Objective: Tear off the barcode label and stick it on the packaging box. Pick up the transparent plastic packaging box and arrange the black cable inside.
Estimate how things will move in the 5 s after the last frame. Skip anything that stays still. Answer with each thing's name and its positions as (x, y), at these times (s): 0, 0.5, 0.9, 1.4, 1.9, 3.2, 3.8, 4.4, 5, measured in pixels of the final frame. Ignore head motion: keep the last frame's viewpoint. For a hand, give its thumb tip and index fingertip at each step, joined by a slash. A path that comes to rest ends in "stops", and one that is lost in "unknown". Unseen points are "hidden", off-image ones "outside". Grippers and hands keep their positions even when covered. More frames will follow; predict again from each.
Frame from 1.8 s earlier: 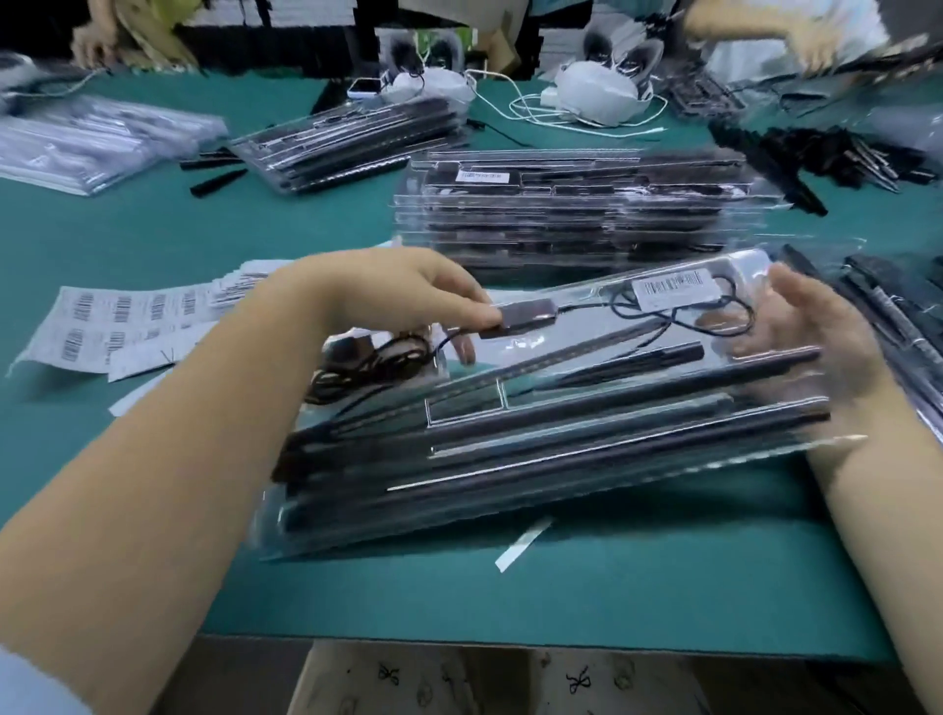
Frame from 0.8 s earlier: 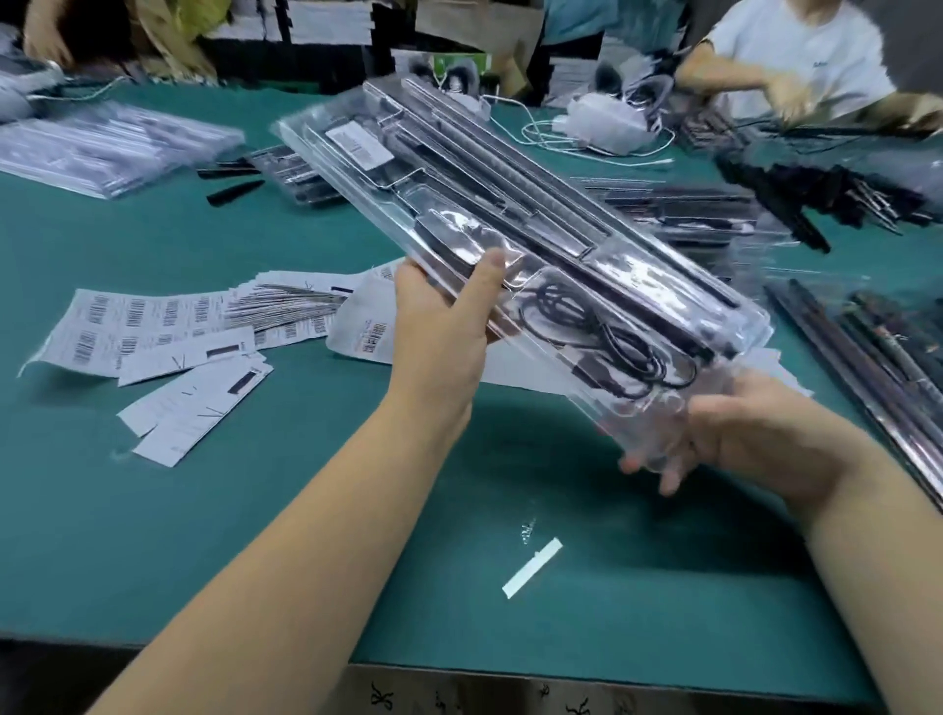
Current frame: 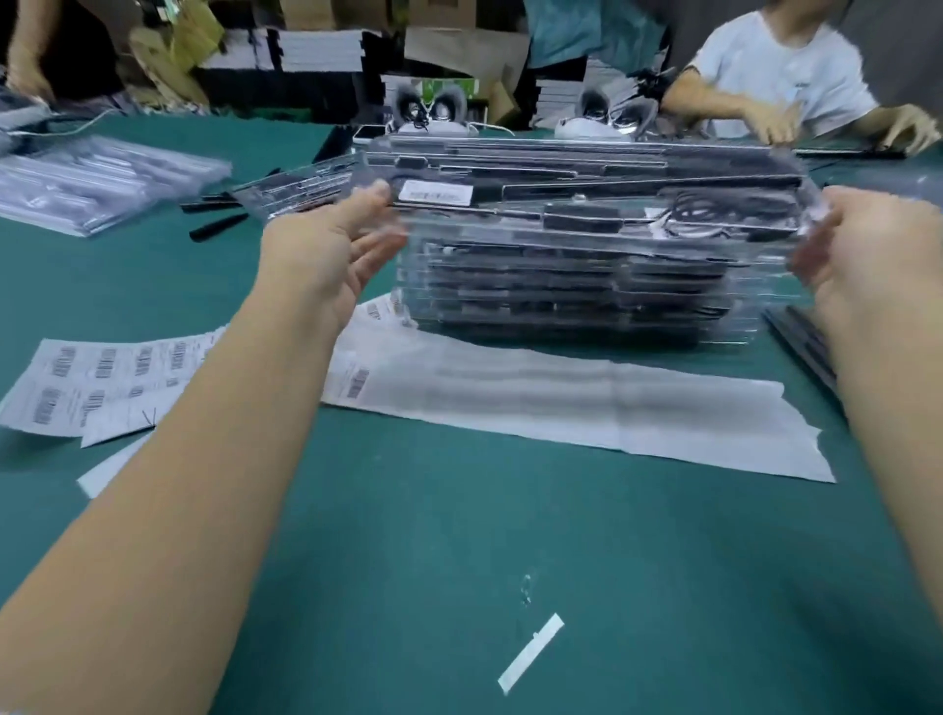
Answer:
clear plastic package with barcode label: (589, 192) (595, 213) (598, 219) stops
clear plastic package with black rods: (810, 351) (810, 351) (810, 351) (810, 351) outside (322, 466) (338, 507) (338, 507) (349, 488)
black USB cable: hidden hidden hidden hidden hidden (705, 340) (629, 341) (620, 379) (604, 366)
left hand: (387, 187)/(384, 203) (440, 203)/(433, 235) (420, 208)/(415, 237) (499, 390)/(472, 351) (605, 408)/(619, 414) (365, 481)/(362, 462) (467, 399)/(475, 420) (565, 387)/(550, 363) (571, 361)/(567, 363)
right hand: (826, 207)/(834, 207) (795, 221)/(773, 205) (797, 212)/(783, 214) (791, 392)/(827, 352) (918, 492)/outside (934, 346)/(916, 380) (719, 356)/(717, 375) (594, 385)/(560, 364) (574, 369)/(563, 357)

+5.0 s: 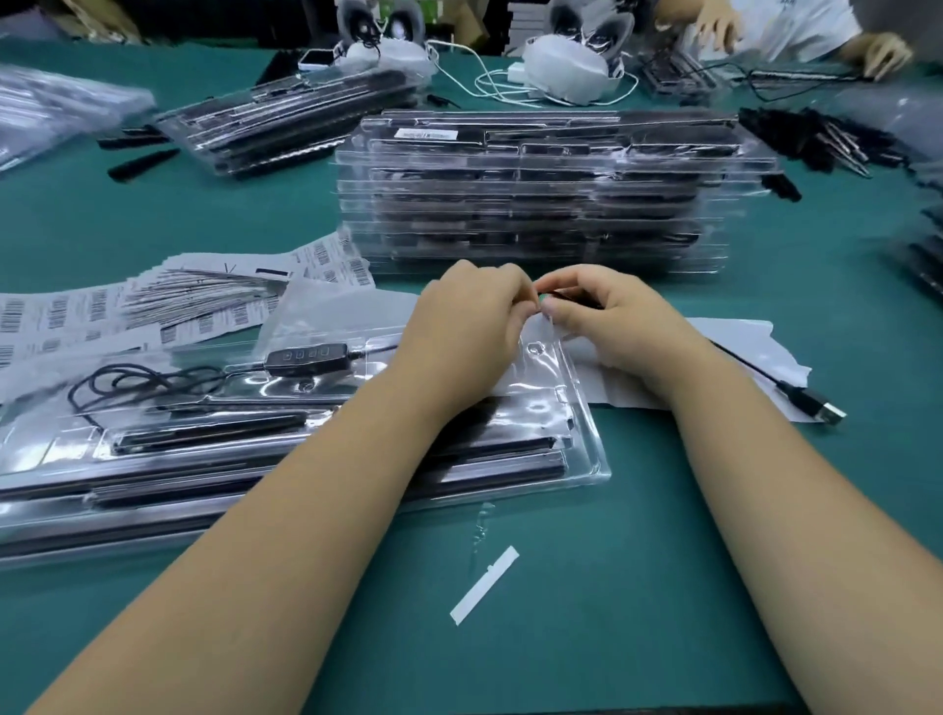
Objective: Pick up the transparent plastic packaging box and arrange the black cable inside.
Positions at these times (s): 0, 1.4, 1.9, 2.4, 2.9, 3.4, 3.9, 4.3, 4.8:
clear plastic package with black rods: (287, 435) (295, 428) (289, 434) (312, 440) stops
black USB cable: (567, 298) (571, 319) (578, 304) (593, 246) (542, 260) (466, 257) (419, 314) (495, 266) (497, 257)
left hand: (531, 293)/(529, 296) (546, 321)/(555, 338) (544, 309)/(558, 311) (532, 291)/(536, 245) (515, 246)/(550, 271) (488, 218)/(532, 264) (386, 227)/(413, 232) (537, 265)/(523, 281) (526, 251)/(494, 299)
right hand: (536, 303)/(525, 290) (525, 353)/(516, 315) (560, 312)/(525, 296) (581, 250)/(588, 259) (543, 263)/(537, 295) (461, 297)/(459, 253) (577, 337)/(584, 362) (584, 262)/(561, 251) (565, 238)/(541, 248)

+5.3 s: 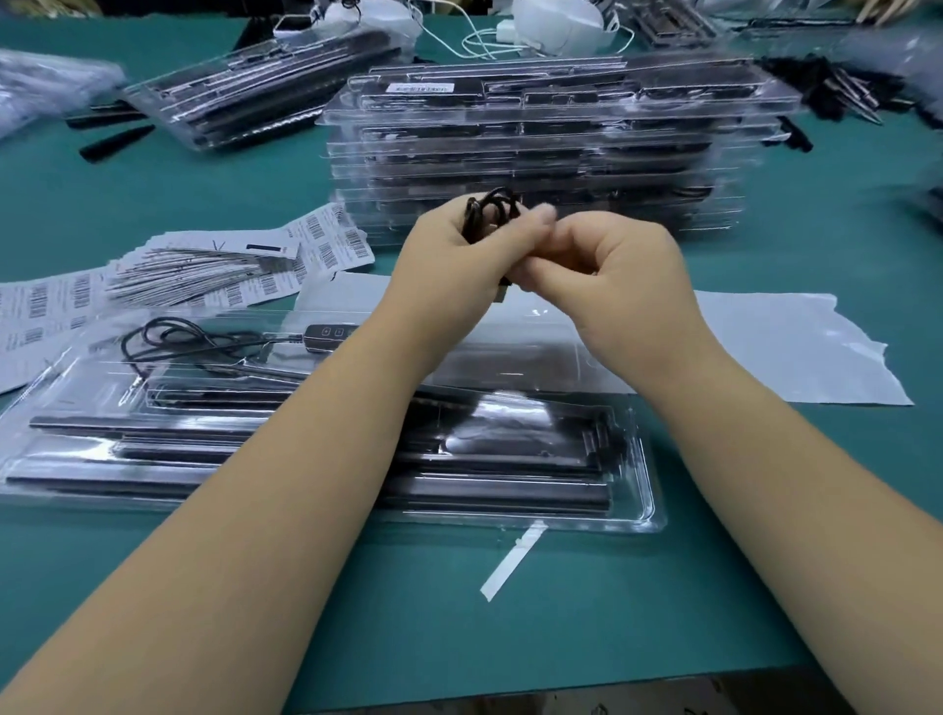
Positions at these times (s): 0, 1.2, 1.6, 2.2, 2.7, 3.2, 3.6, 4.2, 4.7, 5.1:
black USB cable: (494, 218) (533, 246) (523, 262) (532, 255) (540, 273) (536, 282) (524, 298) (514, 305) (522, 297) (528, 313)
left hand: (541, 215)/(529, 248) (548, 286)/(546, 293) (541, 281)/(538, 276) (499, 272)/(499, 288) (477, 277)/(498, 290) (519, 266)/(483, 306) (519, 262)/(525, 299) (513, 275)/(518, 294) (502, 256)/(518, 284) (513, 272)/(519, 303)
right hand: (507, 259)/(510, 261) (512, 253)/(510, 214) (535, 249)/(528, 262) (552, 310)/(583, 321) (580, 286)/(565, 294) (579, 291)/(567, 296) (575, 288)/(565, 294) (569, 288)/(557, 297) (578, 313)/(546, 298) (564, 321)/(597, 321)

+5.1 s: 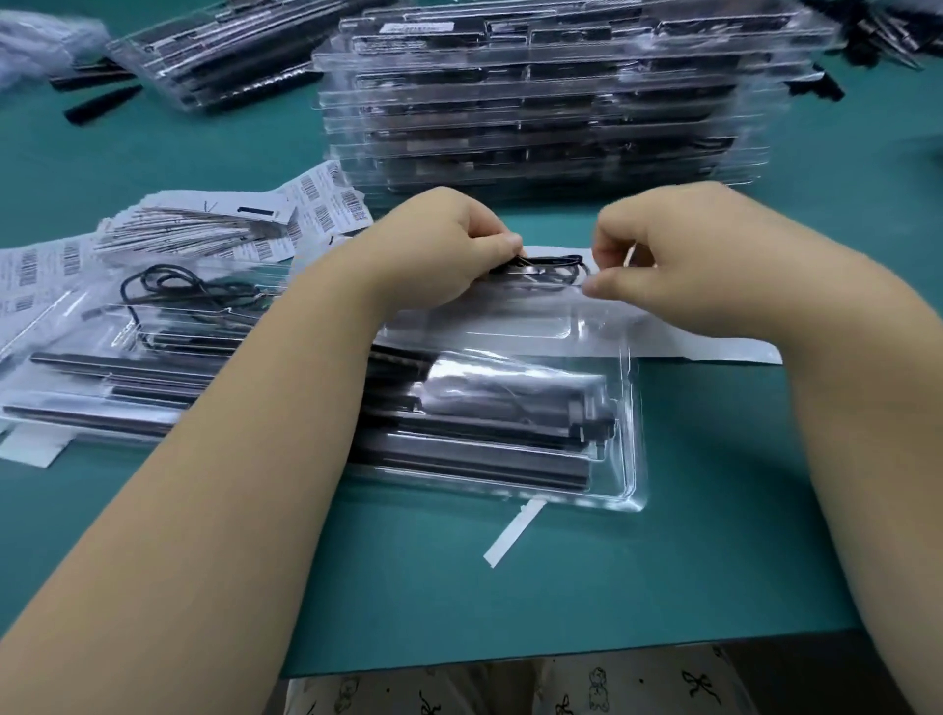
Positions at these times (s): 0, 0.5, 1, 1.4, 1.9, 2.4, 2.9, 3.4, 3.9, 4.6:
black USB cable: (533, 271) (519, 289) (508, 312) (506, 331) (506, 331) (506, 331) (506, 331) (506, 331) (506, 331) (511, 323)
left hand: (518, 230)/(525, 264) (536, 201)/(525, 267) (527, 226)/(500, 274) (539, 317)/(502, 285) (545, 287)/(482, 296) (551, 266)/(488, 277) (552, 266)/(550, 267) (548, 261)/(560, 272) (543, 247)/(558, 262) (541, 252)/(559, 260)
right hand: (573, 282)/(608, 281) (573, 264)/(609, 262) (570, 264)/(568, 266) (519, 361)/(519, 292) (542, 326)/(518, 301) (607, 293)/(608, 314) (594, 304)/(619, 334) (604, 305)/(589, 287) (559, 364)/(533, 278) (527, 322)/(524, 294)

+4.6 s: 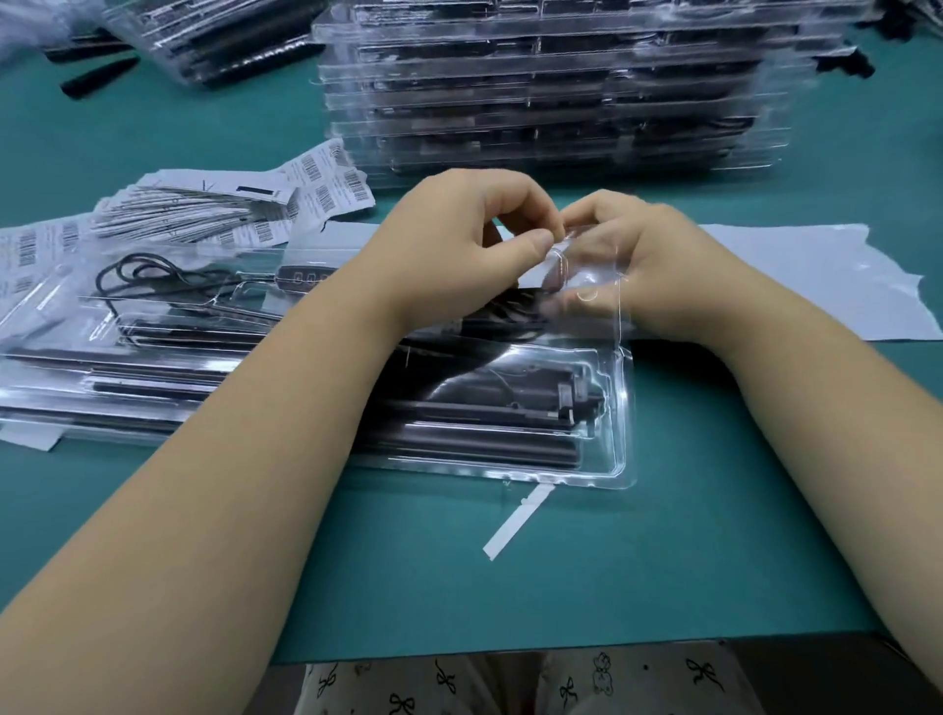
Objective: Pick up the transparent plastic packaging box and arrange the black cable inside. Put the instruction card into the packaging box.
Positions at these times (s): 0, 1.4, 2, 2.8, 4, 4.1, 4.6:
clear plastic package with black rods: (302, 364) (340, 379) (333, 383) (330, 391) stops
white instruction card: (221, 186) (221, 186) (221, 186) hidden (521, 222) (534, 223) (627, 127)
left hand: (548, 238)/(566, 247) (540, 321)/(524, 256) (451, 259)/(432, 285) (246, 191)/(258, 166) (493, 206)/(531, 180) (493, 223)/(516, 241) (530, 257)/(533, 256)
right hand: (532, 311)/(529, 281) (529, 249)/(526, 260) (539, 242)/(547, 277) (505, 277)/(513, 278) (570, 217)/(539, 194) (594, 205)/(554, 183) (653, 156)/(630, 146)

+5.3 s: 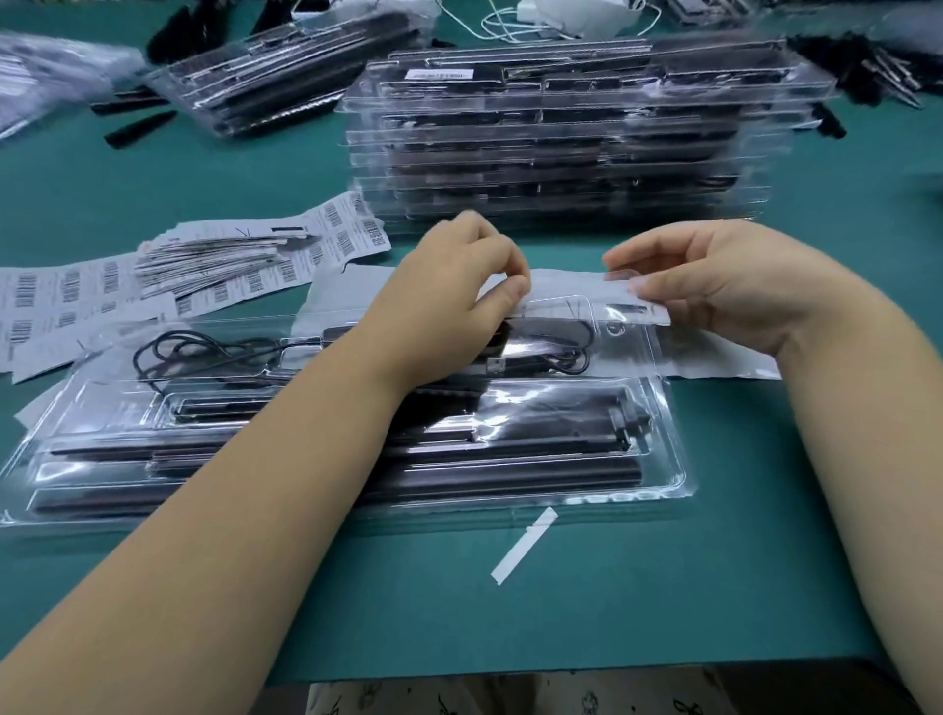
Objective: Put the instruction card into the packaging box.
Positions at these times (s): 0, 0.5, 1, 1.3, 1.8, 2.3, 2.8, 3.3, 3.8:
white instruction card: (597, 307) (602, 311) (567, 314) (547, 341) (547, 341) (547, 341) (543, 352) (523, 334) (526, 334)
left hand: (525, 276)/(528, 290) (523, 276)/(526, 288) (519, 273)/(523, 289) (520, 276)/(524, 290) (522, 277)/(525, 292) (527, 274)/(521, 285) (525, 273)/(520, 286) (573, 357)/(540, 283) (560, 361)/(542, 282)
right hand: (626, 291)/(606, 266) (627, 275)/(624, 250) (604, 273)/(621, 251) (626, 288)/(599, 261) (605, 314)/(585, 293) (615, 314)/(606, 290) (598, 351)/(583, 331) (544, 332)/(579, 312) (655, 212)/(627, 200)

